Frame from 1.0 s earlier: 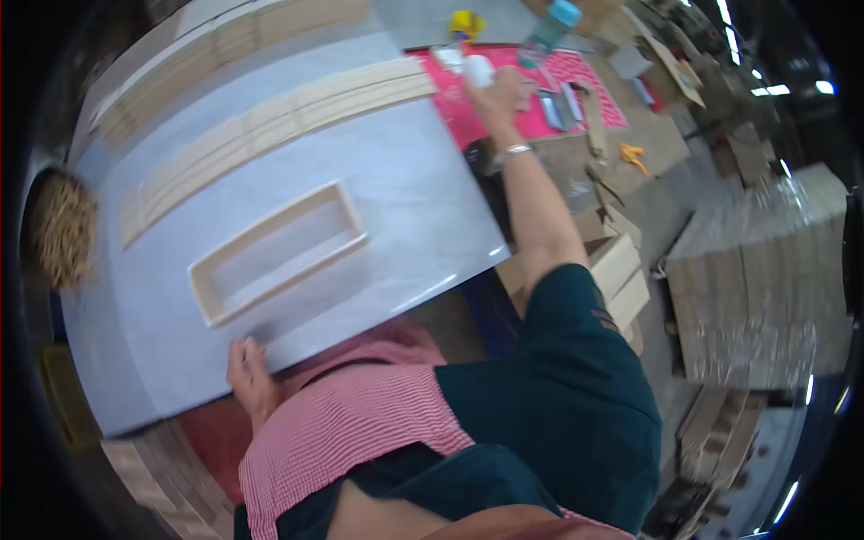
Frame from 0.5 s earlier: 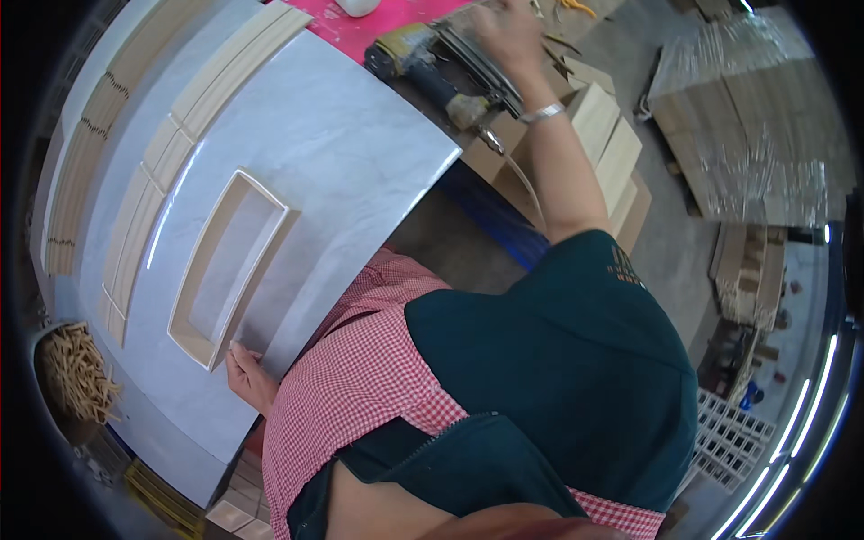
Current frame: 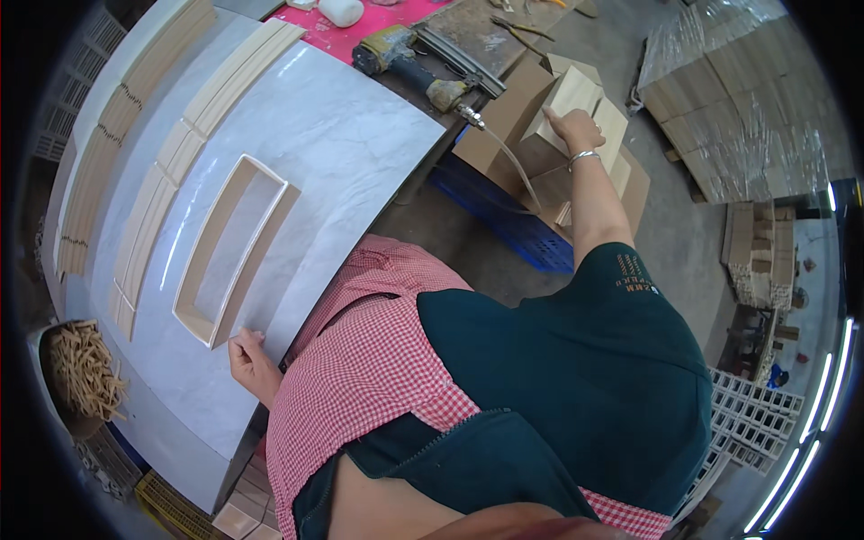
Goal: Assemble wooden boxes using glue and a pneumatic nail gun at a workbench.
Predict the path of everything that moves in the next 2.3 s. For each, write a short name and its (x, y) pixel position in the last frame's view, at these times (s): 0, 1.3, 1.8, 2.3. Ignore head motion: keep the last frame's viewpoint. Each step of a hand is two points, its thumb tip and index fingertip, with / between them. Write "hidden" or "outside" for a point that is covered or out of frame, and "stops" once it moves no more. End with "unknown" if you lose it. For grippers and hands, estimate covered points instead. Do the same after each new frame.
flat rectangular wooden panel: (571, 108) (205, 283) (214, 279) (228, 244)
left hand: (241, 332)/(258, 342) (217, 333)/(211, 334) (217, 337)/(214, 339) (218, 344)/(213, 345)
right hand: (548, 116)/(569, 126) (263, 193)/(198, 204) (266, 202)/(209, 207) (308, 156)/(298, 150)

